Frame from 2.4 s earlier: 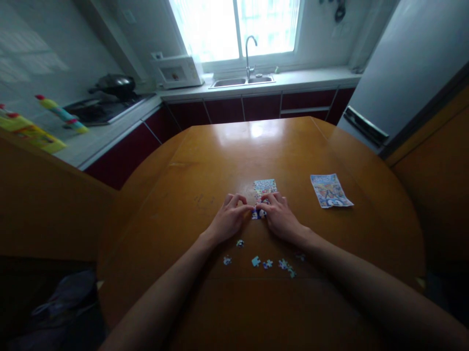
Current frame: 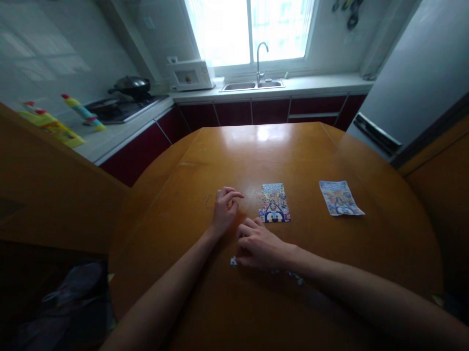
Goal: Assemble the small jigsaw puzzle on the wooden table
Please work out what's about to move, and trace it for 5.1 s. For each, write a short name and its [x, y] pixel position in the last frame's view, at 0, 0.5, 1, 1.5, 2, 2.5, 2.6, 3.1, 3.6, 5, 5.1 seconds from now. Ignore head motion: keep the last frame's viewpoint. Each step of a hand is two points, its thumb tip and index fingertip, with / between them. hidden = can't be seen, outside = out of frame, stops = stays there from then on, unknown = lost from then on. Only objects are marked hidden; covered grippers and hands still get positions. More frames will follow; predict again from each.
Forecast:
blue and white jigsaw piece: [234, 261] [236, 254] [262, 208] [261, 208] [261, 208] [262, 209] [262, 210] [261, 207] [262, 208] [261, 214] [261, 214]
left hand: [235, 201]/[244, 199] [236, 201]/[245, 200] [250, 209]/[258, 206] [250, 212]/[262, 212] [249, 212]/[262, 210] [252, 213]/[262, 209] [252, 213]/[262, 208] [251, 210]/[258, 207] [249, 212]/[260, 207] [247, 209]/[256, 204] [247, 209]/[255, 204]
right hand: [238, 261]/[242, 256] [240, 254]/[244, 254] [264, 208]/[265, 208] [265, 206]/[263, 207] [268, 209]/[260, 211] [269, 208]/[263, 210] [272, 204]/[265, 206] [270, 206]/[263, 209] [269, 206]/[262, 208] [282, 192]/[275, 183] [281, 191]/[275, 181]

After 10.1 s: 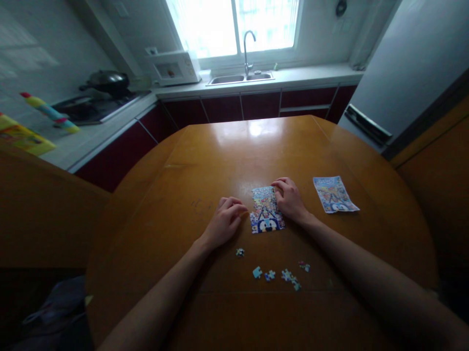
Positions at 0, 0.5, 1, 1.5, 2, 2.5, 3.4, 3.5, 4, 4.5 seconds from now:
pink and blue jigsaw piece: [305, 266] [305, 266] [305, 266] [300, 261] [299, 262] [297, 257] [254, 210] [254, 209] [258, 205] [253, 210]
right hand: [277, 191]/[271, 187] [278, 190]/[271, 186] [299, 248]/[292, 253] [305, 263]/[309, 263] [306, 262]/[302, 262] [305, 259]/[303, 259] [256, 212]/[256, 211] [256, 211]/[256, 210] [259, 202]/[259, 201] [256, 212]/[255, 211]

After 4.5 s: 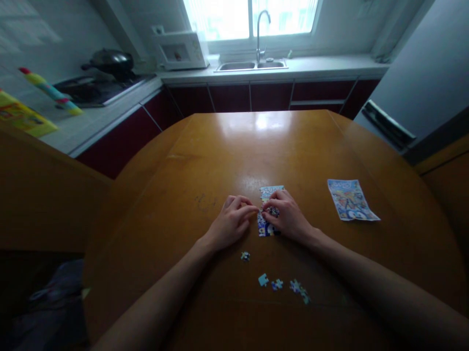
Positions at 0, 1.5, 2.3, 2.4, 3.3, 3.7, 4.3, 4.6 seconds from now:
pale blue jigsaw piece: [295, 286] [295, 286] [295, 286] [295, 286] [295, 286] [293, 279] [289, 271] [290, 271]
right hand: [264, 213]/[263, 212] [274, 206]/[263, 210] [268, 209]/[263, 216] [269, 209]/[263, 215] [303, 280]/[296, 285] [300, 278]/[301, 285] [296, 276]/[294, 279] [292, 277]/[287, 279]

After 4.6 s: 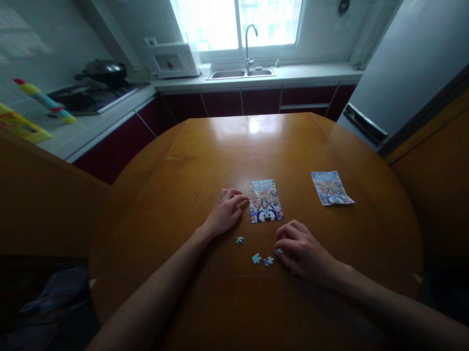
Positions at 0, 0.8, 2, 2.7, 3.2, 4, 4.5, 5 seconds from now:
dark-patterned jigsaw piece: [240, 240] [240, 240] [242, 238] [250, 198] stops
right hand: [280, 253]/[276, 255] [259, 257]/[258, 259] [244, 241]/[248, 242] [255, 199]/[253, 199] [254, 200]/[253, 201] [260, 197]/[252, 197] [258, 198]/[252, 200] [255, 197]/[252, 200]

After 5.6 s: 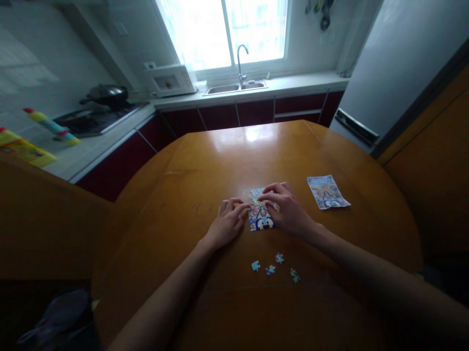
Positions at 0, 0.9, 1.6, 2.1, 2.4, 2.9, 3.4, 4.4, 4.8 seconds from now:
green jigsaw piece: [295, 275] [295, 275] [295, 275] [291, 277] [286, 260] [255, 200] [251, 202] stops
right hand: [267, 206]/[257, 204] [286, 258]/[282, 261] [298, 266]/[291, 273] [298, 275]/[297, 280] [293, 262]/[294, 265] [257, 201]/[257, 202] [252, 203]/[252, 203] [265, 197]/[254, 199] [261, 198]/[254, 201]

